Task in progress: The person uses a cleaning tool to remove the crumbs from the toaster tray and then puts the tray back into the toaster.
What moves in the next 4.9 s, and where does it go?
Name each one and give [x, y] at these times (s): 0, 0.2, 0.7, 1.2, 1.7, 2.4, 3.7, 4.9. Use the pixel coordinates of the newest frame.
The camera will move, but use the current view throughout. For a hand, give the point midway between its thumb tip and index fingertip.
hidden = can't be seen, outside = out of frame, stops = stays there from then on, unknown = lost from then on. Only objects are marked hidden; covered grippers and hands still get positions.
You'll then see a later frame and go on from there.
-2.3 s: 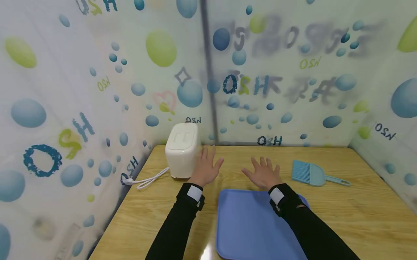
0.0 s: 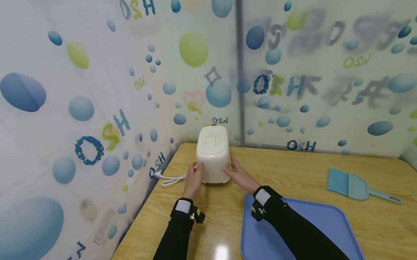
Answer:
left hand: [203, 162] [205, 174] [212, 179] [212, 182] [211, 182] [212, 184] [212, 187] [213, 198]
right hand: [232, 161] [229, 155] [222, 155] [222, 155] [221, 155] [222, 155] [227, 186] [227, 198]

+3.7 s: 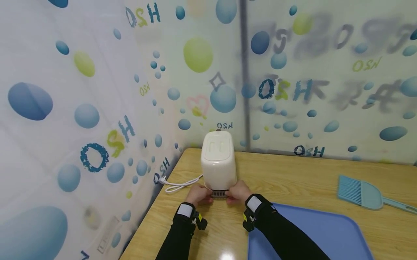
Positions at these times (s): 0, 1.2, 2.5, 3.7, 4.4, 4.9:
metal toaster crumb tray: [219, 194] [220, 199] [220, 207] [223, 213] [231, 212] [238, 208]
left hand: [217, 193] [217, 205] [217, 221] [221, 231] [228, 231] [233, 226]
right hand: [232, 192] [232, 205] [234, 223] [238, 230] [246, 232] [252, 228]

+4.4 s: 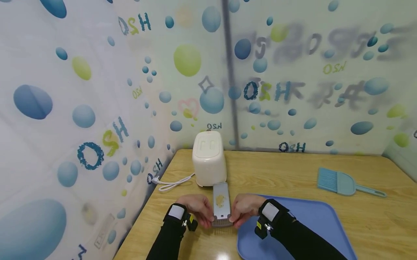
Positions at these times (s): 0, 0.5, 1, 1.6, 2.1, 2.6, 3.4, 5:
metal toaster crumb tray: [222, 204] [227, 200] [235, 184] [243, 172] [250, 170] [252, 172] [251, 175] [255, 179]
left hand: [218, 221] [223, 217] [228, 198] [234, 179] [238, 174] stops
right hand: [235, 221] [240, 217] [242, 203] [245, 188] [247, 185] [241, 186] [269, 179] [360, 195]

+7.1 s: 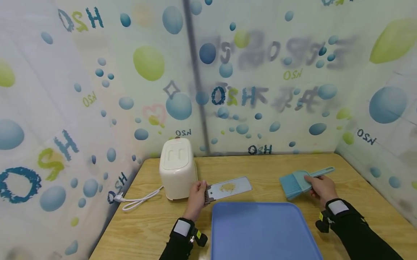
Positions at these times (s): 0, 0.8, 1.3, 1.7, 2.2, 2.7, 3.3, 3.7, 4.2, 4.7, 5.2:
metal toaster crumb tray: [229, 188] [229, 189] [232, 189] [233, 191] [234, 194] [234, 199] [218, 202] [218, 203] [219, 204] [220, 203] [223, 204]
light blue hand brush: [302, 181] [296, 179] [289, 169] [279, 166] [263, 167] [244, 179] [238, 189] [240, 192] [241, 193] [245, 194] [248, 195]
left hand: [211, 183] [212, 183] [215, 183] [215, 185] [217, 186] [219, 188] [221, 189] [221, 190] stops
right hand: [314, 178] [305, 174] [297, 163] [287, 158] [270, 158] [251, 170] [245, 181] [246, 185] [248, 186] [251, 187] [255, 189]

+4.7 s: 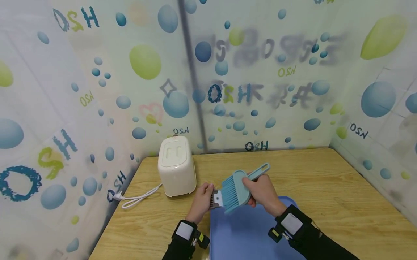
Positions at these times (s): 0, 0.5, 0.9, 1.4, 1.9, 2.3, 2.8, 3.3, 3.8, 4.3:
metal toaster crumb tray: [218, 199] [221, 200] [223, 200] [227, 200] [229, 200] [230, 201] [230, 202] [229, 201] [230, 202] [234, 203]
light blue hand brush: [241, 188] [245, 189] [249, 189] [253, 189] [258, 190] [264, 190] [269, 190] [271, 183] [250, 175] [233, 182]
right hand: [247, 181] [251, 184] [256, 184] [261, 185] [266, 185] [270, 184] [275, 183] [277, 175] [255, 168] [238, 175]

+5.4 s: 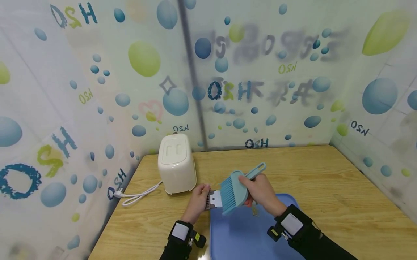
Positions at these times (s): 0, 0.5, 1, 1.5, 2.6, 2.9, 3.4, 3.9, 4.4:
metal toaster crumb tray: [217, 199] [222, 199] [227, 198] [230, 198] [229, 199] [229, 199] [228, 201] [217, 200] [218, 200]
light blue hand brush: [238, 188] [246, 187] [255, 187] [263, 186] [270, 181] [259, 175] [239, 179] [235, 187] [239, 189]
right hand: [242, 181] [250, 180] [260, 179] [269, 178] [277, 171] [266, 165] [244, 164] [238, 171] [244, 173]

